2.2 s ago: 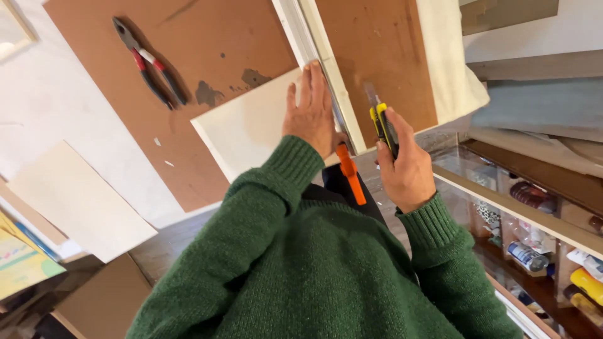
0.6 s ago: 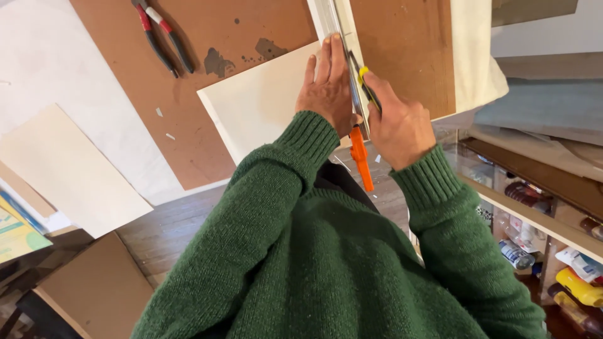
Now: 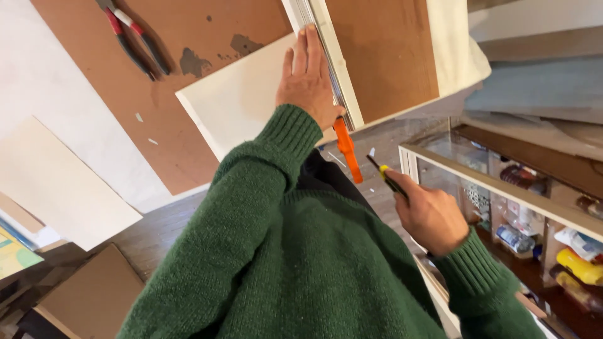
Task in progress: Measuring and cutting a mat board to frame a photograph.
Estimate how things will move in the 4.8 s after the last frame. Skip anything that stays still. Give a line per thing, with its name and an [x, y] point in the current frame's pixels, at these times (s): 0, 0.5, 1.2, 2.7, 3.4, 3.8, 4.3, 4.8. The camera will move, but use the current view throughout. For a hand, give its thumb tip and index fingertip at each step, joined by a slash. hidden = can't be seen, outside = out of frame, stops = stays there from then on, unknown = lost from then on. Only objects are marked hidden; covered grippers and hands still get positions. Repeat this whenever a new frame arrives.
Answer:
yellow and black utility knife: [392, 181] [349, 62] [338, 57] [341, 54] [369, 134] [393, 159] [347, 55] [344, 57]
left hand: [341, 106]/[315, 36] [341, 107]/[316, 35] [339, 106]/[315, 38] [339, 105]/[314, 35] [345, 94]/[314, 32] [341, 104]/[315, 37] [330, 93]/[315, 34] [339, 101]/[318, 39]
right hand: [399, 193]/[392, 170] [353, 80]/[349, 44] [344, 74]/[336, 42] [345, 69]/[339, 35] [372, 147]/[365, 121] [392, 175]/[389, 150] [351, 70]/[348, 36] [347, 74]/[342, 41]

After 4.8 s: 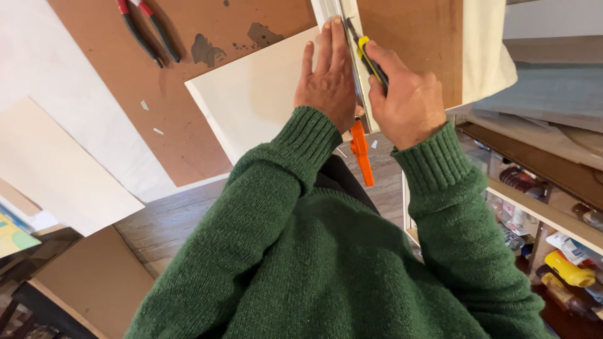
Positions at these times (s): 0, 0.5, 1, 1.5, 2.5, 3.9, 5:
yellow and black utility knife: [370, 61] [402, 178] [412, 160] [404, 134] [365, 53] [387, 181] [361, 43]
left hand: [357, 104]/[339, 38] [363, 107]/[342, 33] [363, 107]/[342, 32] [364, 106]/[339, 41] [351, 84]/[345, 31] [364, 101]/[343, 27] [357, 99]/[342, 29]
right hand: [372, 79]/[370, 44] [408, 187]/[406, 162] [410, 167]/[411, 163] [407, 151]/[414, 120] [367, 69]/[370, 29] [400, 194]/[395, 173] [365, 62]/[370, 30]

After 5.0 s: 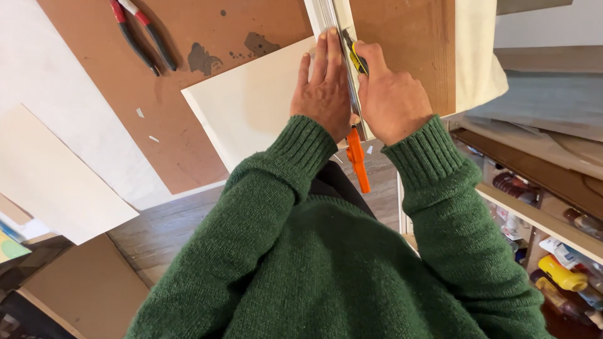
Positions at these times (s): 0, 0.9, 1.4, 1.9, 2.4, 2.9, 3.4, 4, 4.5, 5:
yellow and black utility knife: [356, 58] [403, 171] [364, 54] [360, 55] [365, 106] [410, 186] [374, 73] [360, 56] [377, 138] [381, 145]
left hand: [353, 110]/[337, 44] [356, 105]/[339, 41] [348, 96]/[345, 37] [351, 99]/[340, 38] [353, 98]/[337, 38] [363, 111]/[341, 40] [356, 111]/[342, 41] [346, 97]/[339, 43] [358, 109]/[338, 41] [358, 111]/[339, 41]
right hand: [360, 77]/[364, 46] [403, 194]/[404, 168] [365, 73]/[373, 40] [362, 72]/[367, 41] [380, 131]/[377, 102] [411, 202]/[411, 186] [380, 92]/[388, 60] [362, 74]/[366, 43] [385, 169]/[384, 139] [389, 168]/[388, 143]

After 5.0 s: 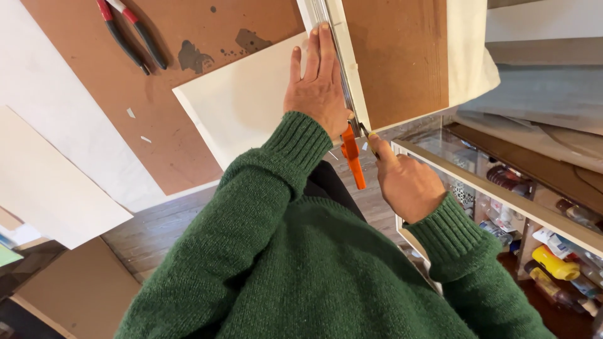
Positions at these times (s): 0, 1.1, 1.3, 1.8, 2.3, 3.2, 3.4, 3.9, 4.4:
yellow and black utility knife: [371, 140] [419, 147] [393, 80] [364, 41] [392, 24] [118, 157] stops
orange spring clamp: [352, 155] [352, 155] [352, 155] [352, 155] [352, 155] [352, 143] [354, 160] [222, 210] [91, 171]
left hand: [347, 107]/[325, 36] [354, 105]/[329, 36] [351, 108]/[328, 38] [351, 104]/[333, 37] [357, 108]/[326, 42] [158, 176]/[109, 164] [212, 207]/[195, 191] [241, 212]/[226, 194] [126, 173]/[69, 167]
right hand: [379, 163]/[378, 138] [421, 162]/[430, 136] [391, 95]/[408, 57] [365, 53]/[369, 18] [388, 47]/[402, 21] [344, 165]/[347, 153] [351, 176]/[356, 165] [251, 254]/[233, 211] [340, 144]/[349, 141]

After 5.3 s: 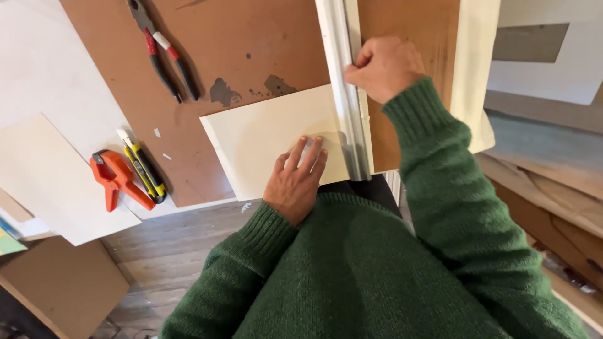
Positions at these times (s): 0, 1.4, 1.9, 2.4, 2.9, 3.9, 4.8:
long metal straightedge: [343, 80] hidden hidden hidden hidden hidden outside
cream mat board: [280, 139] [280, 139] [280, 139] [280, 139] [280, 139] [306, 135] [435, 95]
left hand: [314, 175]/[322, 149] [313, 174]/[329, 154] [314, 174]/[329, 154] [314, 175]/[330, 154] [316, 173]/[330, 153] [318, 177]/[334, 157] [407, 152]/[430, 116]
right hand: [349, 67]/[363, 66] [389, 150]/[389, 148] [389, 144]/[390, 142] [379, 143]/[378, 142] [391, 175]/[383, 176] [359, 184]/[359, 176] [484, 133]/[482, 124]

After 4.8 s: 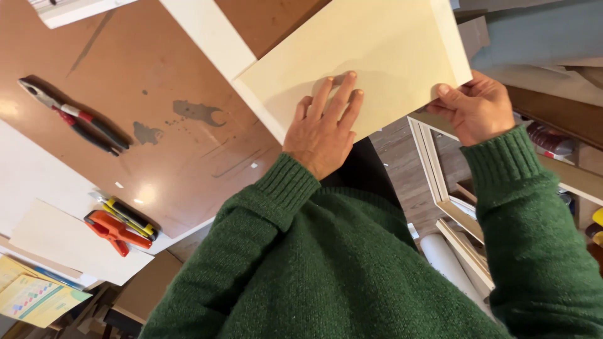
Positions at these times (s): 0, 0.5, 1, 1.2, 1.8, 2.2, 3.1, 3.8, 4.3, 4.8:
yellow and black utility knife: [127, 217] [127, 217] [127, 217] [127, 217] [127, 217] [127, 217] [108, 188] [135, 173] outside [483, 137]
cream mat board: [353, 66] [361, 59] [365, 59] [365, 59] [353, 58] [348, 70] [352, 76] [343, 73] [331, 72] [351, 68]
left hand: [353, 134]/[359, 90] [354, 127]/[361, 91] [357, 131]/[366, 93] [356, 131]/[363, 93] [351, 128]/[358, 90] [364, 131]/[362, 104] [388, 150]/[373, 92] [378, 144]/[365, 98] [362, 125]/[342, 100] outside
right hand: [446, 86]/[442, 76] [462, 57]/[452, 57] [452, 57]/[444, 65] [448, 54]/[438, 61] [475, 30]/[469, 33] [131, 108]/[159, 105] [104, 227]/[102, 218] [144, 214]/[150, 212] outside [474, 159]/[470, 141]

